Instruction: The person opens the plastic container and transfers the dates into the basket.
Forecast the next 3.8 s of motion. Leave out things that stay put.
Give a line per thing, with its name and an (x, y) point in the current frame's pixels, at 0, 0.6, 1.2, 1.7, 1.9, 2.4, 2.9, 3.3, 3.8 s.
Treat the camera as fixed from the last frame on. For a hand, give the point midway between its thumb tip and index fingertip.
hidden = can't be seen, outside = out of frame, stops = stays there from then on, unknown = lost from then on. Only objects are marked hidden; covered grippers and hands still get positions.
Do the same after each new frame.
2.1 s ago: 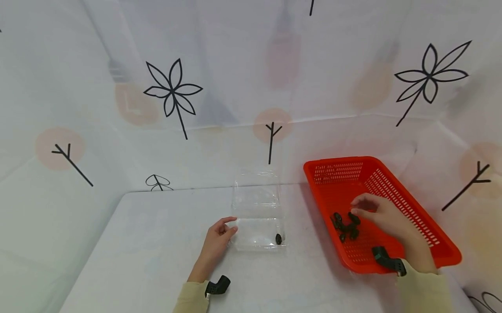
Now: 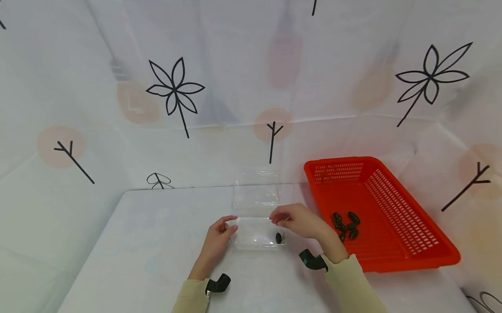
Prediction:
dark oval date: (278, 238) (278, 238) (275, 245) (273, 246) (271, 246) (272, 240) (273, 229) (282, 222) (301, 214)
right hand: (281, 225) (279, 233) (282, 242) (282, 247) (281, 248) (280, 239) (280, 229) (288, 223) (308, 215)

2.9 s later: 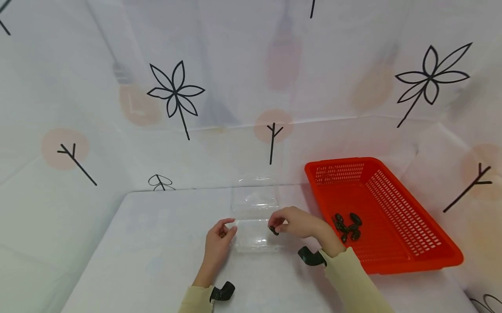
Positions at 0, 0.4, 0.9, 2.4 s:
dark oval date: (274, 230) (282, 223) (301, 215) (358, 212)
left hand: (242, 225) (238, 223) (235, 228) (207, 232)
right hand: (280, 230) (289, 224) (309, 216) (363, 215)

